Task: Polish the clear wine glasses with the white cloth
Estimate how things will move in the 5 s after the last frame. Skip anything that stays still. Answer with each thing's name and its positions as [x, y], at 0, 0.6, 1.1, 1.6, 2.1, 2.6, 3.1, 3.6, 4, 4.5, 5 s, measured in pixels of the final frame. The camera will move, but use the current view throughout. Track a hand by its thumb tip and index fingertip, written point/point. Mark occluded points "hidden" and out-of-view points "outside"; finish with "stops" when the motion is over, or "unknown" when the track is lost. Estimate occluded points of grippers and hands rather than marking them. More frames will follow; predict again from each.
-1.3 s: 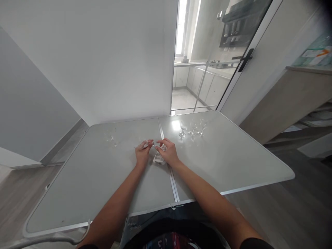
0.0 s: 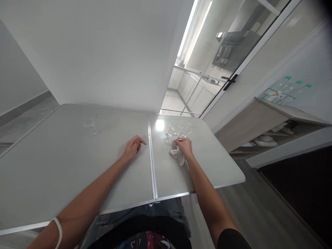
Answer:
white cloth: [178, 156] [180, 163] [109, 150] [113, 142] [142, 156] [142, 142] [147, 134] [144, 140] [141, 140] [136, 141] [138, 140]
clear wine glass: [92, 126] [92, 126] [92, 126] [97, 118] [135, 136] [126, 133] [137, 135] [134, 138] [133, 136] stops
right hand: [175, 140]/[176, 142] [176, 146]/[179, 146] [98, 133]/[96, 123] [99, 122]/[104, 124] [141, 137]/[141, 139] [149, 137]/[151, 134] [152, 132]/[153, 138] [145, 147]/[147, 127] [148, 144]/[147, 127] [137, 152]/[136, 133] [139, 146]/[143, 129]

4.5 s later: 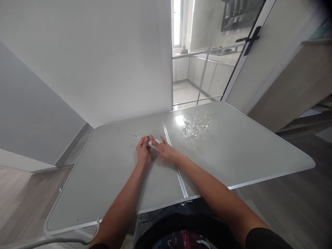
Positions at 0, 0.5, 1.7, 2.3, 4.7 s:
white cloth: [154, 144] [155, 142] [157, 142] [159, 143] [162, 135]
clear wine glass: [147, 140] [148, 140] [149, 141] [151, 141] [160, 143]
left hand: [147, 138]/[148, 137] [145, 138]/[148, 137] [143, 138]/[146, 137] [146, 138]/[149, 138] [163, 145]/[162, 149]
right hand: [158, 154]/[151, 137] [157, 148]/[157, 131] [161, 146]/[159, 134] [166, 145]/[163, 135] [166, 132]/[162, 133]

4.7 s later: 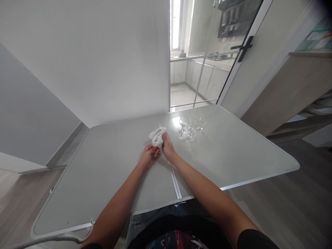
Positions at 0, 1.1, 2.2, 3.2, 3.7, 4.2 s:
white cloth: [158, 136] hidden [154, 147] [153, 149] [154, 150] [156, 148]
clear wine glass: [156, 144] [161, 141] [151, 141] stops
left hand: [159, 146]/[158, 151] [162, 148]/[161, 153] [147, 140]/[149, 136] stops

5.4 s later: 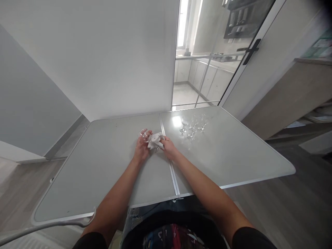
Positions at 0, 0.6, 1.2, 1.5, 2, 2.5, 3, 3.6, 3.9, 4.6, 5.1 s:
white cloth: [155, 141] [155, 139] [153, 142] [151, 144] [151, 144] [152, 142] [152, 144] [156, 151] [155, 142] [192, 145] [204, 143]
clear wine glass: [147, 136] [142, 138] [137, 137] [139, 137] [138, 137] [139, 137] [140, 137] [140, 136] [146, 137] [198, 131] [205, 129]
left hand: [141, 136]/[146, 131] [149, 137]/[138, 132] [148, 136]/[138, 134] [149, 137]/[139, 134] [148, 136]/[138, 134] [149, 137]/[140, 134] [150, 137]/[140, 134] [149, 136]/[140, 134] [154, 137]/[148, 134] [150, 138]/[153, 145] [153, 139]/[155, 148]
right hand: [158, 137]/[157, 140] [154, 144]/[152, 138] unknown

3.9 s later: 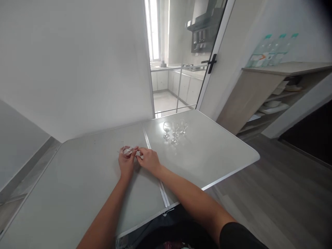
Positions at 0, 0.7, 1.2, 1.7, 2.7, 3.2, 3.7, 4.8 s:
white cloth: [139, 155] [175, 152] [188, 147] [187, 146] [146, 154] [148, 157] stops
clear wine glass: [129, 151] [178, 137] [186, 133] [185, 133] stops
left hand: [137, 150]/[130, 148] [132, 152]/[137, 158] [136, 152]/[139, 162] [138, 152]/[139, 163] [141, 147]/[139, 157] [143, 148]/[141, 158] [142, 149]/[139, 158] [143, 148]/[142, 159]
right hand: [138, 156]/[137, 151] [173, 141]/[170, 139] [185, 138]/[186, 139] [184, 138]/[185, 139] [143, 144]/[146, 148] [142, 150]/[147, 153] [142, 153]/[147, 155] [143, 153]/[147, 155]

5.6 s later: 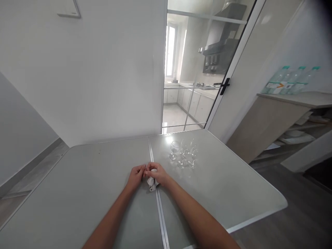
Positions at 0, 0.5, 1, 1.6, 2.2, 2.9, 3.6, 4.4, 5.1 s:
white cloth: [151, 182] [195, 182] [194, 174] [169, 180] [120, 176] [123, 176] [196, 163] [187, 176] [118, 192]
clear wine glass: [182, 158] [182, 158] [183, 159] [109, 160] [102, 162] stops
clear wine glass: [192, 158] [192, 158] [195, 155] [166, 161] [115, 158] [114, 162] stops
clear wine glass: [174, 150] [174, 150] [174, 150] [174, 150] [174, 150] [174, 150] [175, 149] [130, 173] [102, 179]
clear wine glass: [193, 148] [193, 148] [193, 148] [193, 148] [193, 148] [193, 148] [196, 148] [191, 162] [115, 173]
left hand: [146, 165]/[144, 176] [169, 170]/[165, 169] [187, 165]/[185, 163] [114, 164]/[115, 164] [105, 169]/[106, 168] [99, 176]/[91, 173] [177, 160]/[170, 154] [134, 175]/[135, 173] [102, 183]/[104, 180]
right hand: [146, 173]/[149, 173] [192, 168]/[195, 165] [193, 161]/[192, 160] [162, 164]/[164, 163] [115, 165]/[118, 163] [117, 170]/[122, 164] [193, 154]/[198, 150] [186, 160]/[187, 157] [115, 178]/[119, 179]

